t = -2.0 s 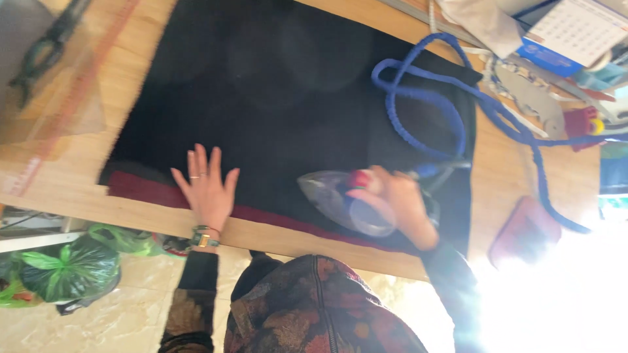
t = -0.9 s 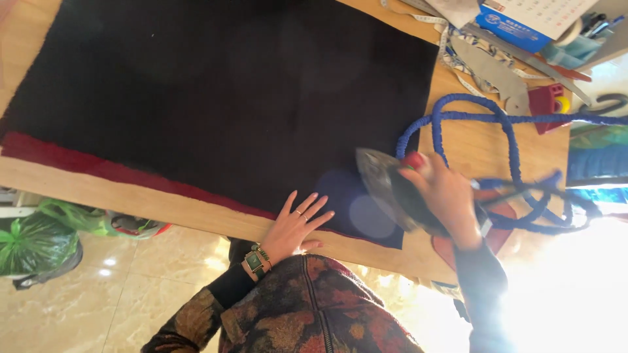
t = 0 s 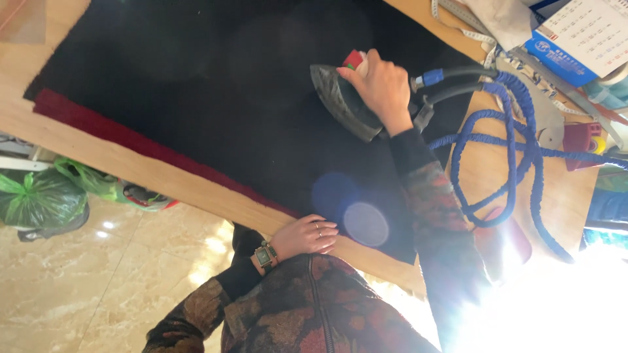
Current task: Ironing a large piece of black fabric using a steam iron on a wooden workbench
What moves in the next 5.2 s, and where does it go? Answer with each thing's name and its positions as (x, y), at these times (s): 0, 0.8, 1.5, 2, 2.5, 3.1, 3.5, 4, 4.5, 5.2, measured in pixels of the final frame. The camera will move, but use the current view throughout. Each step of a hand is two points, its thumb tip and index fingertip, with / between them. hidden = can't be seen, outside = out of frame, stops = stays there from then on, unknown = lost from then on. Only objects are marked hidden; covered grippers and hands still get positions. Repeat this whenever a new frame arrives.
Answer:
steam iron with red handle: (355, 100) (339, 202) (329, 214) (328, 215) (334, 193) (351, 120) (351, 129) (350, 116) (353, 45) (342, 36)
blue steam hose: (505, 147) (499, 185) (495, 191) (495, 189) (507, 183) (504, 161) (502, 158) (499, 137) (493, 116) (485, 104)
left hand: (335, 246)/(331, 240) (323, 258)/(317, 256) (276, 233)/(273, 236) (277, 232)/(274, 235) (291, 225)/(289, 218) (289, 211)/(286, 204) (274, 184)/(273, 163) (265, 147)/(257, 117) stops
right hand: (338, 72)/(371, 71) (323, 196)/(350, 185) (312, 214)/(336, 198) (313, 215)/(336, 200) (314, 190)/(343, 179) (339, 95)/(368, 93) (337, 116)/(368, 115) (335, 106)/(369, 110) (347, 2)/(373, 20) outside/(361, 5)

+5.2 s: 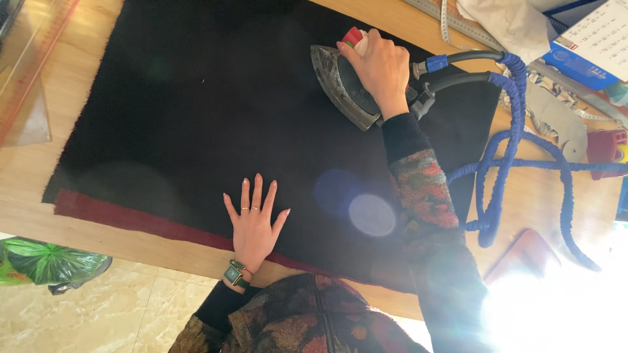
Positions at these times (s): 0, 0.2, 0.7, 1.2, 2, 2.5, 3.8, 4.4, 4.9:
steam iron with red handle: (353, 84) (351, 86) (346, 104) (350, 159) (381, 221) (379, 192) (364, 225) (345, 264) (346, 263)
blue steam hose: (515, 152) (513, 152) (515, 160) (539, 203) (585, 233) (561, 229) (551, 270) (521, 288) (522, 291)
left hand: (289, 210)/(274, 181) (288, 210)/(274, 181) (288, 209)/(274, 181) (289, 208)/(276, 182) (306, 224)/(285, 205) (303, 225)/(287, 208) (258, 251)/(254, 245) (241, 254)/(233, 248) (240, 254)/(233, 248)
right hand: (339, 43)/(371, 51) (333, 53)/(367, 53) (330, 72)/(364, 72) (326, 142)/(357, 136) (363, 217)/(387, 206) (361, 183)/(387, 169) (339, 219)/(369, 204) (323, 267)/(346, 246) (328, 266)/(346, 242)

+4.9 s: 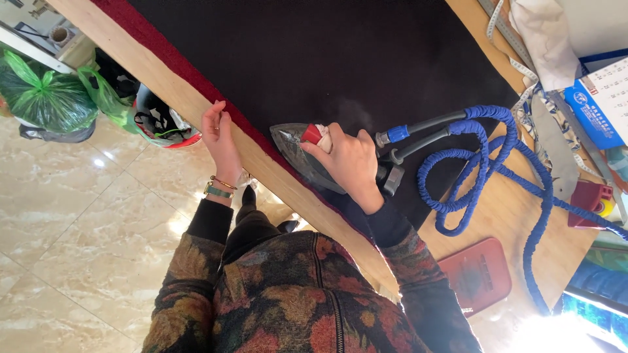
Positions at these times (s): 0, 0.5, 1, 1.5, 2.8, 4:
steam iron with red handle: (321, 157) (342, 191) (451, 273) (472, 288) hidden hidden
large black fabric with red underside: (319, 64) (319, 64) (319, 64) (319, 64) (311, 69) (307, 43)
blue steam hose: (483, 162) (498, 173) (515, 197) (523, 209) (543, 202) (543, 202)
left hand: (226, 114)/(223, 105) (237, 113)/(235, 108) (264, 117)/(262, 112) (264, 119)/(261, 114) (122, 19)/outside outside
right hand: (304, 149)/(330, 138) (323, 195)/(343, 178) (454, 260)/(460, 265) (484, 285)/(490, 298) (464, 176)/(467, 173) (478, 169)/(469, 163)

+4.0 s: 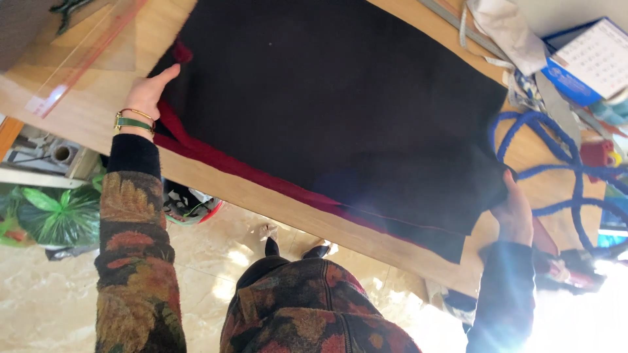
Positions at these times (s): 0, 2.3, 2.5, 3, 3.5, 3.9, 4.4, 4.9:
large black fabric with red underside: (329, 113) (283, 185) (284, 167) (307, 140) (307, 140) (307, 140) (313, 150) (314, 155)
blue steam hose: (554, 167) (554, 167) (554, 167) (554, 167) (556, 170) (564, 160) (597, 167) (597, 167)
right hand: (507, 171)/(494, 166) (422, 312)/(421, 299) (420, 307)/(419, 296) (459, 223)/(468, 212) (474, 169)/(484, 163) (490, 140)/(506, 140) (455, 129)/(466, 117) (460, 122)/(467, 112)

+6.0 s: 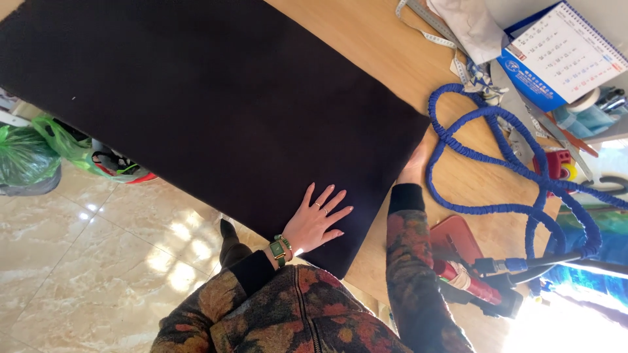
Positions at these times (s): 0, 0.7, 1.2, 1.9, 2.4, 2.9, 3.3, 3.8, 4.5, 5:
steam iron with red handle: (461, 279) (461, 279) (461, 279) (461, 279) (435, 269) (349, 217) (332, 188) (357, 140) (335, 159) (341, 114)
blue steam hose: (505, 159) (505, 159) (502, 158) (496, 159) (496, 159) (465, 147) (465, 138) (472, 141) (470, 134) (474, 135)
left hand: (343, 232)/(354, 206) (341, 232)/(352, 206) (340, 232)/(351, 206) (342, 254)/(356, 224) (292, 211)/(294, 183) (265, 193)/(266, 171) (264, 142)/(265, 132) (303, 131)/(297, 131) (151, 168)/(132, 156) (247, 182)/(240, 158)
right hand: (421, 125)/(407, 117) (418, 103)/(414, 108) (421, 113)/(434, 106) (400, 172)/(417, 155) (429, 275)/(451, 263) (346, 217)/(361, 191) (320, 171)/(347, 170) (356, 103)/(376, 116) (322, 134)/(351, 138) (327, 80)/(358, 84)

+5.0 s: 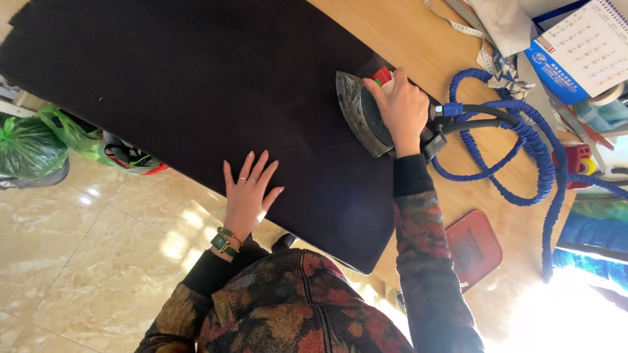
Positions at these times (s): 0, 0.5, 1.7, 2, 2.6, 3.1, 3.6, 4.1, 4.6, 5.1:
steam iron with red handle: (373, 113) (344, 174) (306, 89) (305, 87) (303, 99) (305, 129) (321, 94) (334, 186) (377, 136) (297, 156)
blue steam hose: (510, 137) (503, 136) (480, 124) (479, 126) (482, 125) (478, 124) (488, 125) (497, 133) (502, 132) (471, 124)
left hand: (283, 185)/(276, 161) (240, 161)/(220, 139) (243, 161)/(235, 130) (250, 164)/(246, 131) (253, 156)/(245, 125) (254, 154)/(244, 124) (252, 155)/(241, 123) (253, 152)/(242, 121) (252, 151)/(240, 121) (242, 144)/(226, 114)
right hand: (364, 81)/(395, 84) (332, 165)/(361, 161) (309, 54)/(341, 63) (309, 54)/(340, 60) (298, 75)/(330, 73) (296, 127)/(328, 121) (315, 65)/(348, 73) (320, 188)/(345, 177) (370, 123)/(399, 130) (299, 160)/(327, 151)

